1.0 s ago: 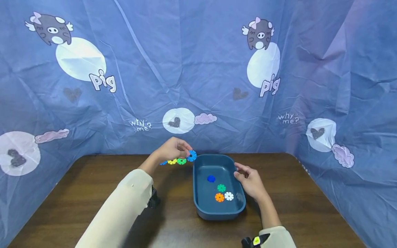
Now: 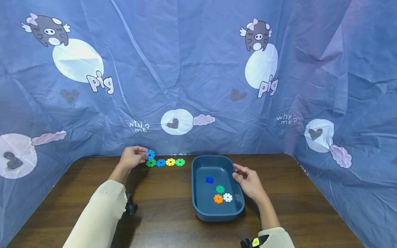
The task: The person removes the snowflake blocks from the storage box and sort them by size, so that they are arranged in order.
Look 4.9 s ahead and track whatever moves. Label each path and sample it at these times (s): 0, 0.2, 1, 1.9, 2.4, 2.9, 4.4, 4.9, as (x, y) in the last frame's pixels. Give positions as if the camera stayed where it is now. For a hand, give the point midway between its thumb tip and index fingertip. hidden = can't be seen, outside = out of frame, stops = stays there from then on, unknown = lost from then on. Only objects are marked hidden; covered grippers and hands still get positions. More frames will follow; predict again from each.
light blue snowflake block: (150, 154) (145, 157) (142, 162) stops
left hand: (148, 152) (144, 154) (139, 160) (152, 149) (181, 151) (203, 164) (216, 196) (215, 194)

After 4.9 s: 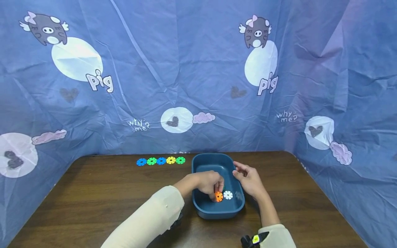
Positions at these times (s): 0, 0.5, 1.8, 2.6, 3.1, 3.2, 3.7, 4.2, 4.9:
orange snowflake block: (218, 196) (217, 185) (152, 153) (131, 161) stops
left hand: (215, 192) (214, 180) (151, 151) (130, 158) (131, 159) (131, 159) (130, 160) (142, 152) (181, 150)

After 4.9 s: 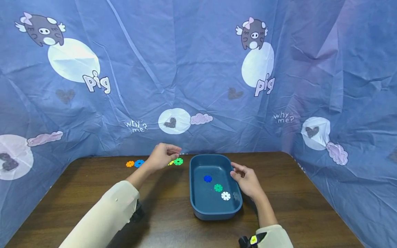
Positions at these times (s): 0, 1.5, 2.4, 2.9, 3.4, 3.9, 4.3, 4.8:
dark green snowflake block: (218, 188) (219, 188) (219, 189) (219, 187) (215, 176) (192, 162) (169, 162) (140, 158)
left hand: (179, 151) (217, 182) (218, 186) (217, 185) (212, 172) (191, 159) (168, 158) (140, 155)

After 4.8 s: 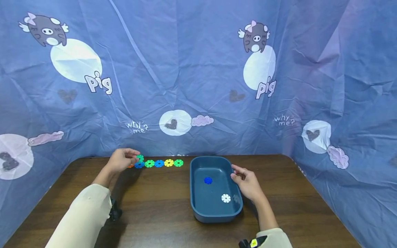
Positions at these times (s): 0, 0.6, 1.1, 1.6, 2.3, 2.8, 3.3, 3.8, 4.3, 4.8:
dark green snowflake block: (140, 158) (121, 161) (120, 164) stops
left hand: (140, 156) (122, 160) (120, 163) (121, 163) (121, 164) (126, 160) (146, 152) (168, 152) (195, 164) (212, 179)

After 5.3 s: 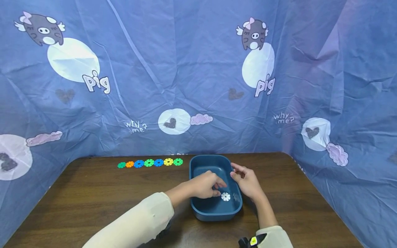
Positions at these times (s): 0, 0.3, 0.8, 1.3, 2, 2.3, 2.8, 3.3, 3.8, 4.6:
white snowflake block: (226, 197) (226, 197) (227, 197) (226, 197) (223, 193) (221, 182) (197, 163) (161, 157) (128, 159) (110, 166)
left hand: (221, 187) (223, 190) (224, 190) (224, 193) (219, 188) (216, 177) (194, 159) (159, 155) (128, 157) (110, 163)

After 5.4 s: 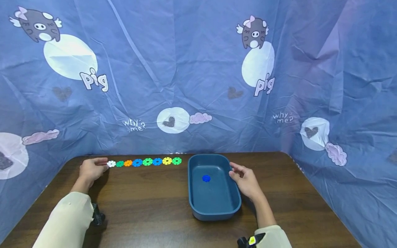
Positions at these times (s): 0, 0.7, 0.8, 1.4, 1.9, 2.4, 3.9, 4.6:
left hand: (111, 162) (116, 155) (120, 152) (145, 150) (167, 151) (190, 158) (206, 175) (207, 174)

